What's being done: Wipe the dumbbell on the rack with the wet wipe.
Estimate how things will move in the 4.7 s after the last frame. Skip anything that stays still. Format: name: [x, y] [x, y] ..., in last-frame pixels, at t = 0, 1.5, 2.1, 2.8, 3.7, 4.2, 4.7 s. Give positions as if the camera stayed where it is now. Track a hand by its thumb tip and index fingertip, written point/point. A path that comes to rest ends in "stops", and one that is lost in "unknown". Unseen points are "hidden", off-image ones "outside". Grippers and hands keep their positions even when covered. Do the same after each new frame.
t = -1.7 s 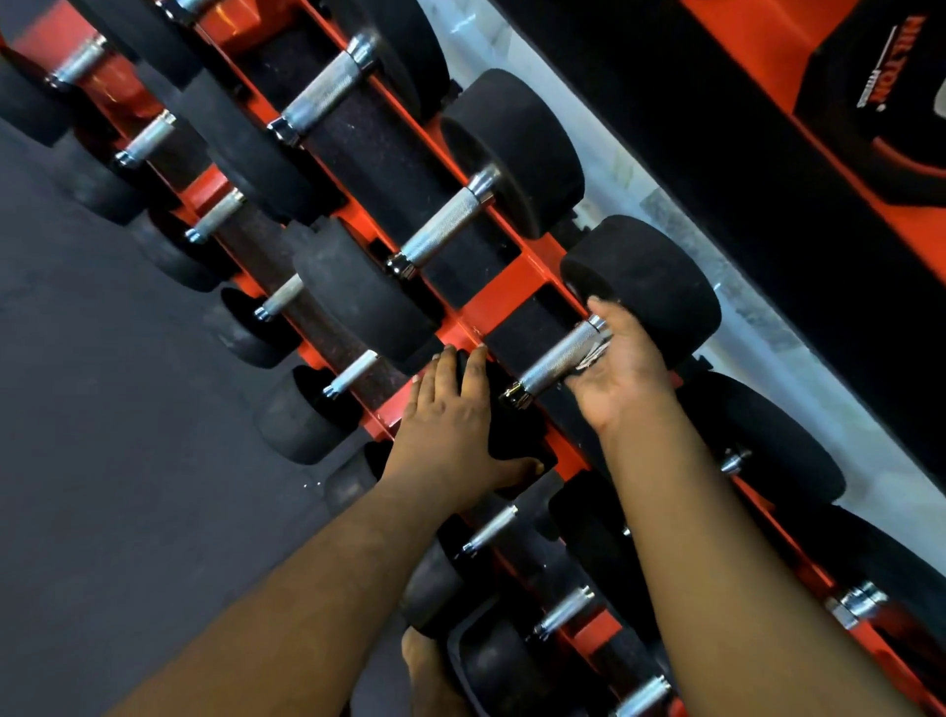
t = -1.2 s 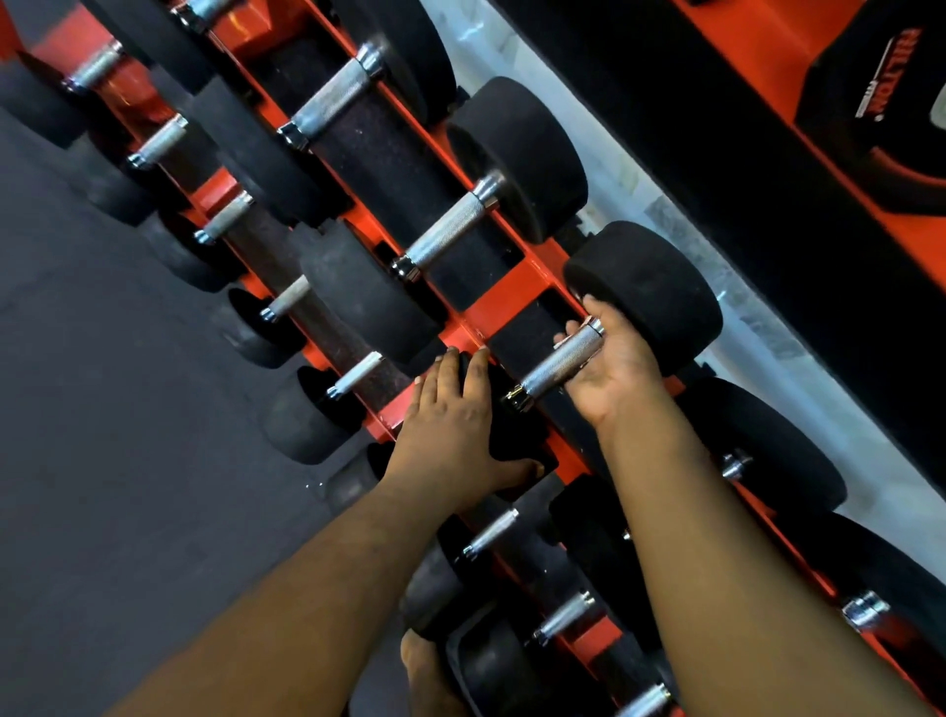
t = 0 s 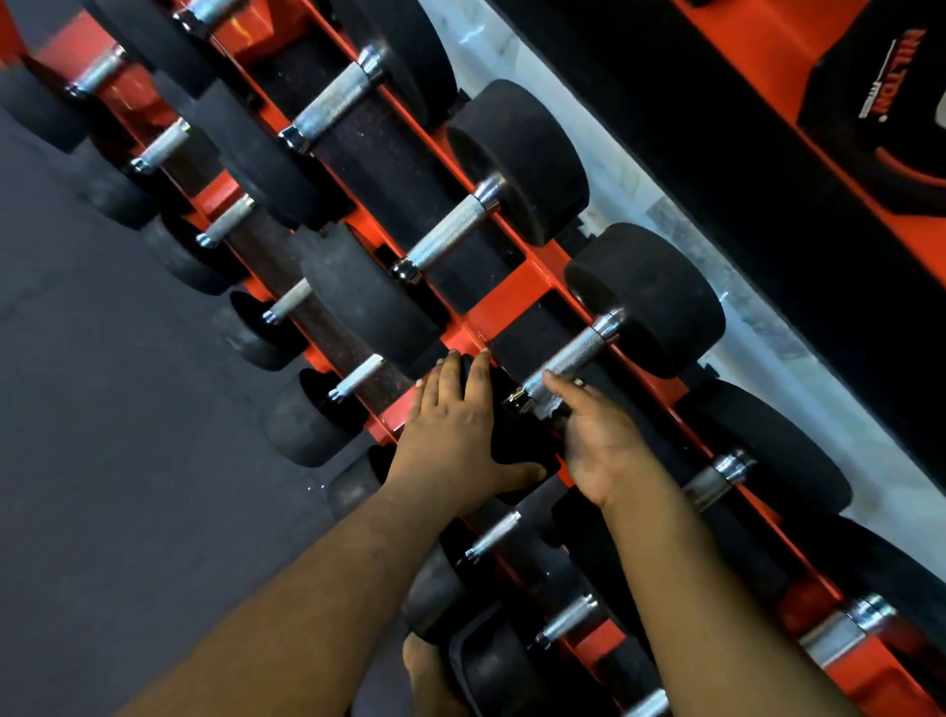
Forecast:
white wet wipe: [548, 404] [556, 359] [536, 389] [412, 237] [454, 220] [425, 246] hidden
left hand: [545, 468]/[478, 340] [546, 466]/[479, 340] [543, 465]/[478, 337] [412, 321]/[359, 209] [417, 317]/[336, 192] [413, 317]/[347, 201] [413, 318]/[349, 200]
right hand: [534, 376]/[530, 376] [558, 394]/[548, 352] [553, 431]/[525, 401] [434, 247]/[413, 219] [415, 267]/[404, 245] [431, 284]/[415, 248] [426, 266]/[439, 229]

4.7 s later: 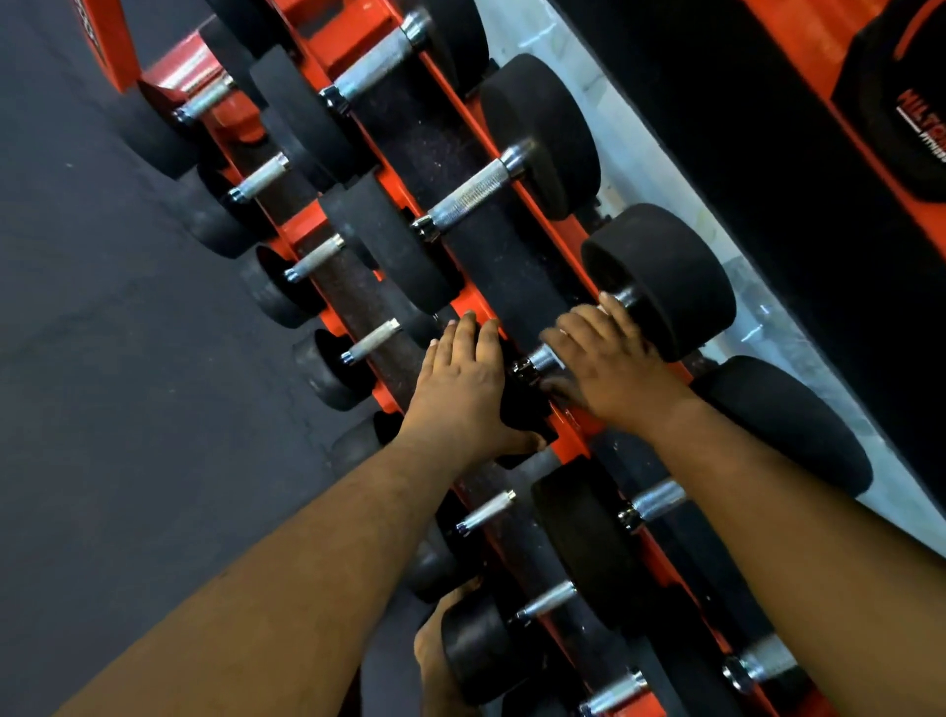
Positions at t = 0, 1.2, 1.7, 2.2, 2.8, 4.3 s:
white wet wipe: hidden [588, 350] [604, 337] [575, 315] [578, 357] [570, 333]
right hand: [546, 371]/[558, 328] [592, 317]/[590, 312] [600, 284]/[591, 292] [590, 290]/[582, 299] [582, 310]/[568, 317] [531, 379]/[510, 357]

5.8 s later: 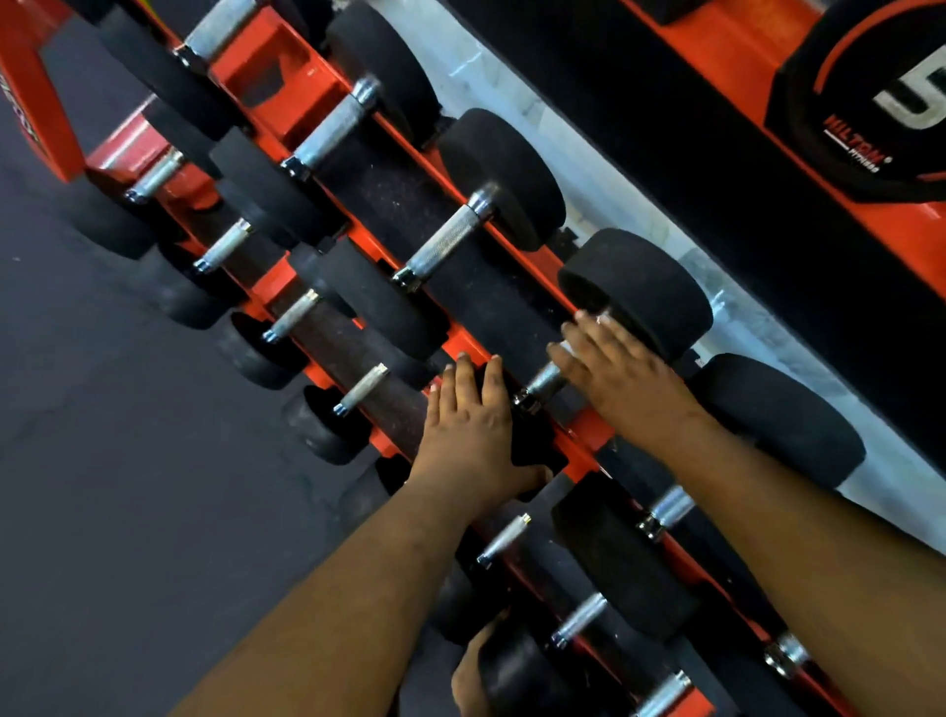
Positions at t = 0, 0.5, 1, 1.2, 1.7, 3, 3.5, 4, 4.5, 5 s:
white wet wipe: [576, 337] [567, 424] [580, 385] [585, 370] [561, 390] hidden hidden [448, 235] hidden hidden
left hand: [552, 466]/[488, 346] [545, 468]/[491, 347] [548, 464]/[492, 345] [550, 464]/[492, 346] [543, 464]/[491, 345] [406, 325]/[375, 220] stops
right hand: [592, 369]/[561, 339] [591, 429]/[563, 400] [576, 310]/[576, 312] [579, 328]/[575, 332] [531, 379]/[531, 389] [422, 274]/[421, 273] [415, 268]/[414, 272] [437, 287]/[432, 269] [424, 272]/[445, 247] [445, 264]/[428, 245]

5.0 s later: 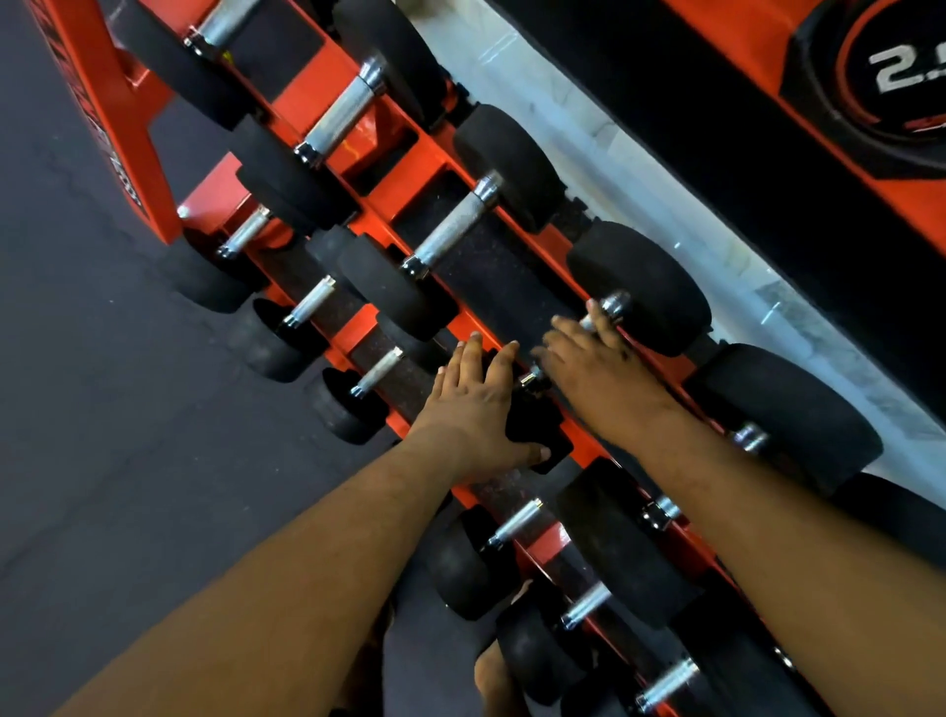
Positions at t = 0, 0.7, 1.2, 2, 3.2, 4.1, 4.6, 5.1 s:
white wet wipe: hidden [600, 364] [603, 328] [589, 348] [607, 339] [581, 376] [541, 353] [522, 301]
left hand: [544, 448]/[511, 334] [543, 448]/[512, 334] [545, 449]/[513, 334] [544, 449]/[512, 335] [545, 450]/[513, 335] [548, 446]/[501, 322] [545, 448]/[494, 319] [477, 372]/[441, 286]
right hand: [572, 372]/[549, 344] [601, 345]/[595, 335] [586, 292]/[581, 298] [578, 302]/[579, 308] [595, 302]/[592, 307] [552, 361]/[549, 376] [544, 386]/[517, 362] [537, 317]/[514, 284]

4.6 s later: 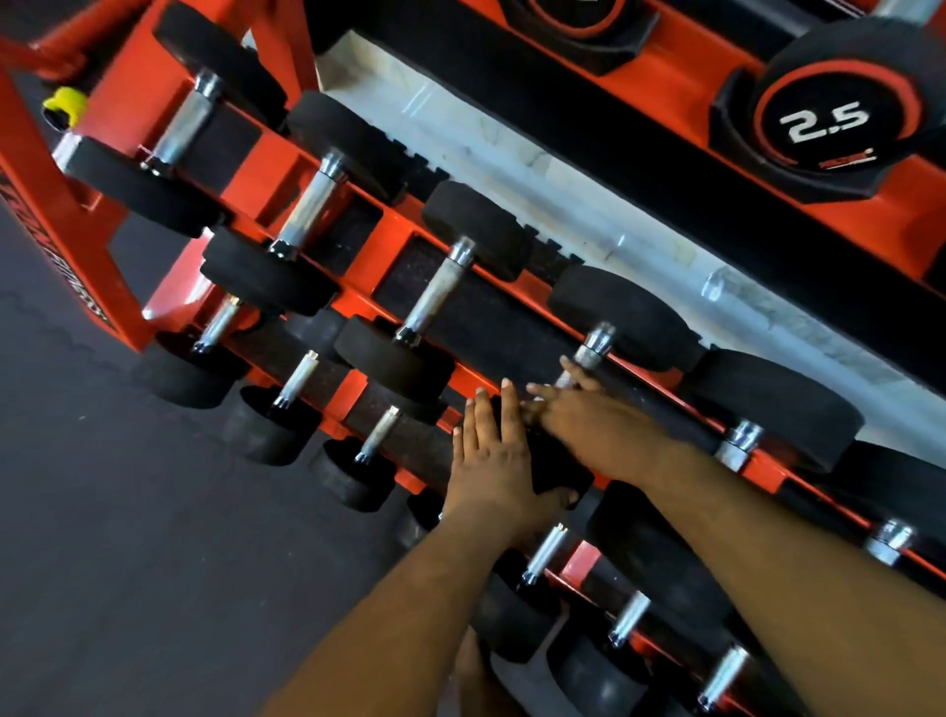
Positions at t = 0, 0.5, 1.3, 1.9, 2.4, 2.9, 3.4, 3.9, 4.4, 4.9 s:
white wet wipe: [544, 393] [522, 355] [438, 284] [436, 287] [435, 282] [435, 276] [421, 317] [456, 281] [461, 279] [457, 272]
left hand: [572, 486]/[498, 375] [497, 431]/[444, 356] [433, 388]/[366, 283] [431, 389]/[369, 284] [423, 377]/[372, 284] [421, 381]/[375, 287] stops
right hand: [554, 425]/[522, 405] [540, 368]/[512, 341] [423, 329]/[415, 316] [459, 315]/[432, 268] [406, 303]/[415, 289] [445, 319]/[431, 272] [423, 347]/[391, 330] [455, 267]/[450, 255] [447, 245]/[455, 253] [434, 235]/[441, 255]

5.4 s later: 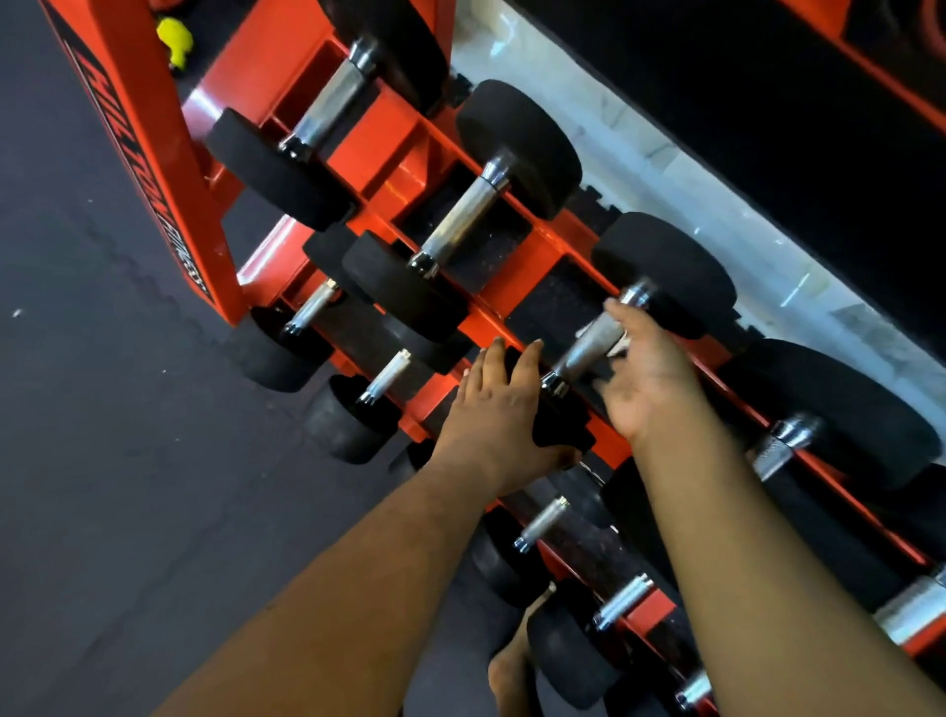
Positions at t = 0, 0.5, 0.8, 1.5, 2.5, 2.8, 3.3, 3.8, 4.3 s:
white wet wipe: [616, 344] [561, 360] [599, 374] [576, 342] [456, 208] [468, 204] [457, 221] [454, 204] [454, 204]
left hand: [581, 454]/[533, 333] [578, 451]/[534, 330] [577, 450]/[534, 323] [575, 452]/[537, 324] [444, 313]/[378, 189] [439, 311]/[382, 189] [435, 310]/[387, 193] stops
right hand: [599, 307]/[590, 318] [559, 328]/[546, 348] [584, 355]/[569, 364] [585, 397]/[558, 346] [451, 243]/[435, 225] [470, 249]/[451, 203] [473, 265]/[432, 224] [445, 254]/[428, 247] [424, 256]/[435, 252]

